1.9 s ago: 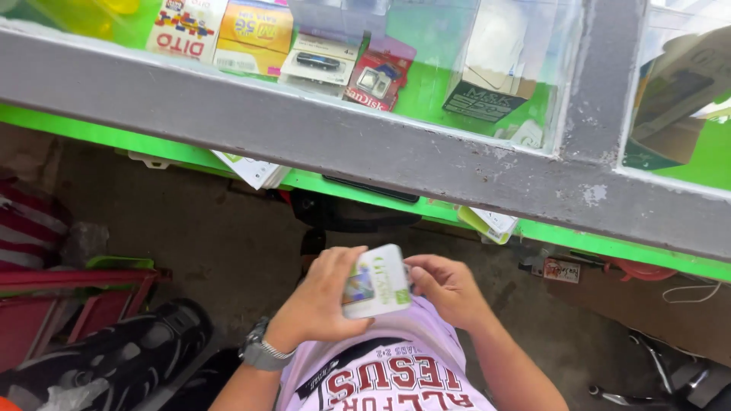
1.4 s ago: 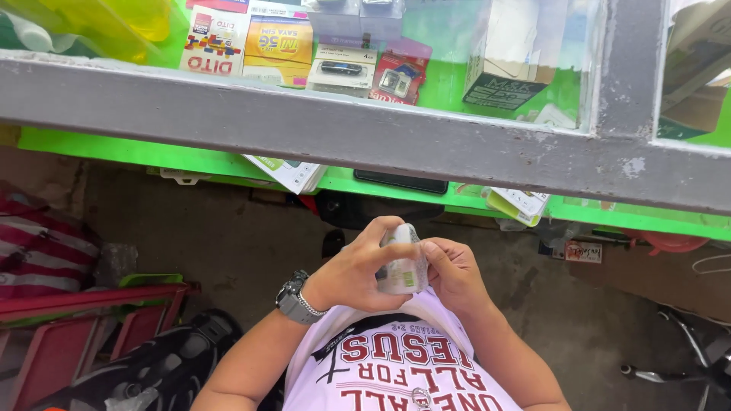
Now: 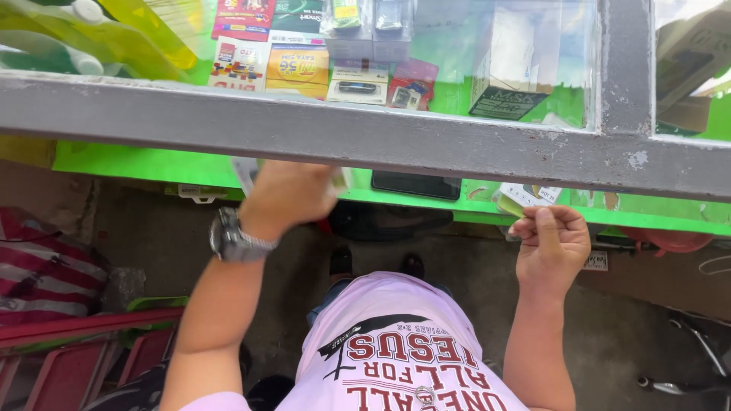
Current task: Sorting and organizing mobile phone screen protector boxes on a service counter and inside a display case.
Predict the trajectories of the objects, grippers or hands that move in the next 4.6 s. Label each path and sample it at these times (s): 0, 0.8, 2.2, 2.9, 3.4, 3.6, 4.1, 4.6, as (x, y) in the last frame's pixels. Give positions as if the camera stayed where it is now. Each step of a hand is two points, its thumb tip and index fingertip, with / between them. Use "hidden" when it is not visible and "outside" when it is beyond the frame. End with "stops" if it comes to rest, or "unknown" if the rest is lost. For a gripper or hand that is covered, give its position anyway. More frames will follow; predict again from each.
white and green screen protector box: (291, 178) (257, 166) (257, 166) (257, 166) (257, 166) (291, 170) (343, 263) (409, 232)
clear glass screen protector: (520, 208) (412, 182) (421, 191) (419, 191) (420, 184) (428, 185) (505, 264) (559, 279)
left hand: (315, 190)/(325, 181) (387, 235)/(393, 198) (381, 211)/(383, 183) (378, 210)/(383, 183) (347, 201)/(351, 173) (303, 178)/(290, 150) (360, 246)/(367, 189) (411, 258)/(407, 216)
right hand: (542, 211)/(548, 213) (403, 202)/(402, 191) (459, 197)/(465, 189) (458, 193)/(464, 183) (447, 210)/(447, 202) (464, 213)/(461, 209) (458, 261)/(468, 264) (479, 258)/(491, 261)

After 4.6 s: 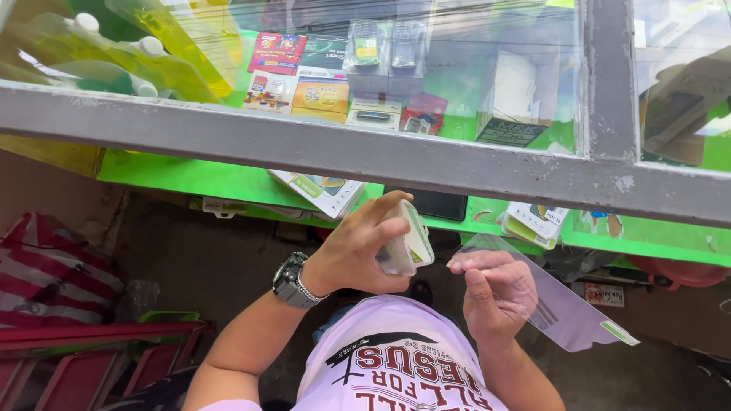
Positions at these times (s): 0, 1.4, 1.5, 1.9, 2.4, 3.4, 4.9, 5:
white and green screen protector box: (401, 240) (419, 246) (419, 247) (420, 247) (422, 249) (423, 256) (399, 253) (401, 259)
clear glass screen protector: (544, 293) (519, 283) (519, 283) (516, 284) (516, 285) (501, 279) hidden hidden
left hand: (408, 272)/(404, 231) (417, 270)/(445, 248) (415, 269)/(443, 248) (416, 269)/(442, 250) (416, 271)/(440, 256) (413, 279)/(446, 260) (421, 284)/(433, 225) (430, 282)/(431, 223)
right hand: (471, 273)/(481, 275) (450, 265)/(453, 271) (450, 267)/(454, 272) (447, 268)/(454, 274) (447, 264)/(457, 270) (439, 271)/(449, 280) (424, 275)/(422, 255) (430, 272)/(431, 252)

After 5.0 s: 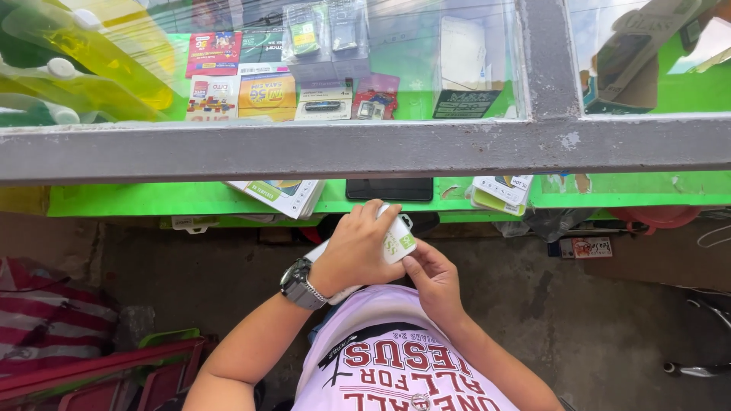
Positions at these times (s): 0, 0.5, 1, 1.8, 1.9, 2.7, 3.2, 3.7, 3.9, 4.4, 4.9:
white and green screen protector box: (368, 249) (378, 242) (407, 216) (488, 190) stops
white and green screen protector box: (278, 193) (278, 193) (278, 193) (273, 188) (273, 187) (274, 189) (315, 205) (323, 234) (344, 241) (360, 262) (351, 263)
left hand: (406, 266)/(398, 207) (418, 221)/(386, 186) (381, 206)/(350, 169) (273, 191)/(270, 203) (272, 192)/(271, 204) (252, 189)/(243, 188) (227, 180)/(229, 184) (343, 218)/(287, 188) (368, 272)/(343, 193) (368, 293)/(385, 246) (366, 289)/(371, 251)
right hand: (405, 257)/(404, 235) (367, 309)/(361, 295) (423, 255)/(414, 253) (359, 232)/(359, 218) (333, 212)/(335, 196) (300, 222)/(300, 187) (347, 236)/(359, 205) (348, 294)/(361, 277) (388, 281)/(397, 254) (387, 255)/(383, 246) (375, 259)/(372, 250)

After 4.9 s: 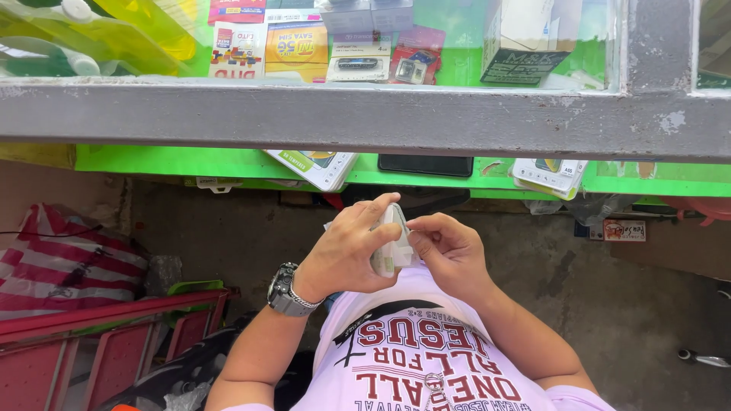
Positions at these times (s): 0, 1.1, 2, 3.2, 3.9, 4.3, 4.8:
white and green screen protector box: (388, 242) (340, 235) (288, 166) (302, 168) (340, 199) (339, 201) (365, 228)
clear glass screen protector: hidden (424, 211) (493, 174) (459, 178) (454, 205) (455, 204) (418, 234)
left hand: (398, 267)/(409, 229) (369, 246)/(387, 218) (325, 152)/(302, 150) (334, 180)/(324, 143) (353, 215)/(351, 196) (352, 214)/(355, 198) (390, 256)/(421, 218)
right hand: (411, 237)/(408, 227) (455, 206)/(453, 212) (495, 191)/(499, 185) (482, 190)/(489, 185) (487, 252)/(503, 253) (489, 250)/(504, 249) (422, 245)/(430, 234)

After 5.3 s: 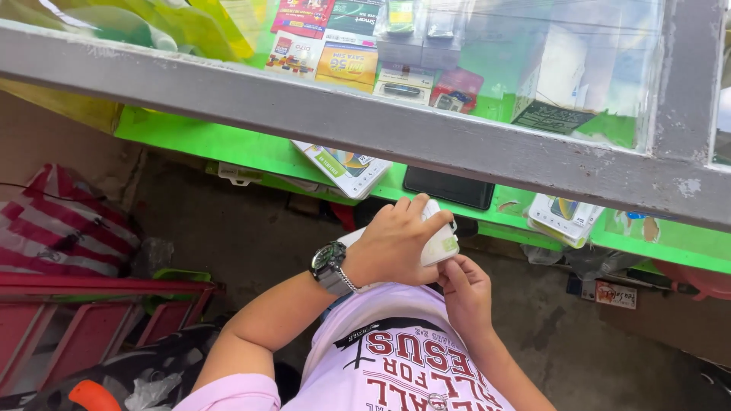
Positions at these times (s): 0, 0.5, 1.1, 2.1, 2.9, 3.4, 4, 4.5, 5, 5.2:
white and green screen protector box: (411, 242) (437, 239) (570, 212) (573, 218) stops
white and green screen protector box: (343, 167) (343, 167) (342, 163) (221, 161) (395, 240) (399, 241) (379, 230) (368, 229) (364, 230) (364, 221)
left hand: (432, 267)/(451, 212) (424, 232)/(435, 192) (307, 120)/(286, 104) (169, 160)/(156, 163) (406, 273)/(428, 231) (405, 268)/(413, 237) (400, 246)/(417, 227) (393, 248)/(421, 230) (385, 256)/(425, 226) (387, 244)/(435, 203)
right hand: (450, 262)/(439, 260) (463, 248)/(457, 243) (574, 212)/(613, 212) (337, 192)/(365, 138) (429, 228)/(416, 237) (415, 242)/(424, 218) (413, 244)/(409, 235) (404, 249)/(401, 244) (403, 246)/(400, 251) (420, 238)/(415, 242)

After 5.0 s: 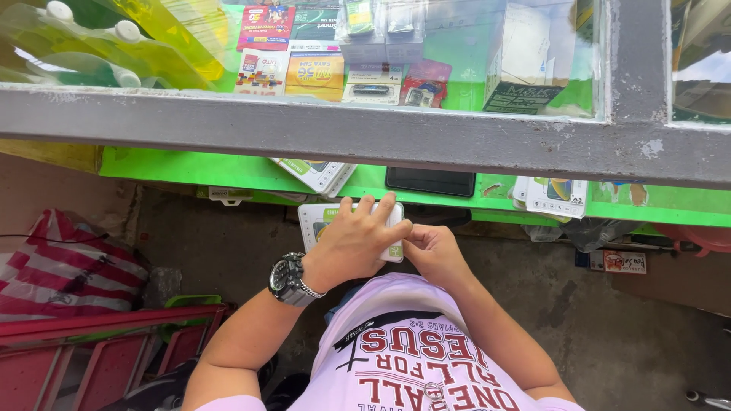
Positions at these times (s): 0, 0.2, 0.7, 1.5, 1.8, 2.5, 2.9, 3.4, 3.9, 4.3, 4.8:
white and green screen protector box: (351, 231) (347, 223) (298, 172) (286, 173) stops
clear glass screen protector: hidden (410, 226) (470, 189) (422, 179) (427, 182) stops
left hand: (377, 254)/(412, 220) (378, 242)/(417, 195) (327, 177)/(320, 147) (392, 197)/(394, 174) stops
right hand: (394, 242)/(391, 247) (409, 232)/(405, 236) (497, 194)/(506, 193) (449, 193)/(454, 178) (456, 202)/(460, 188) stops

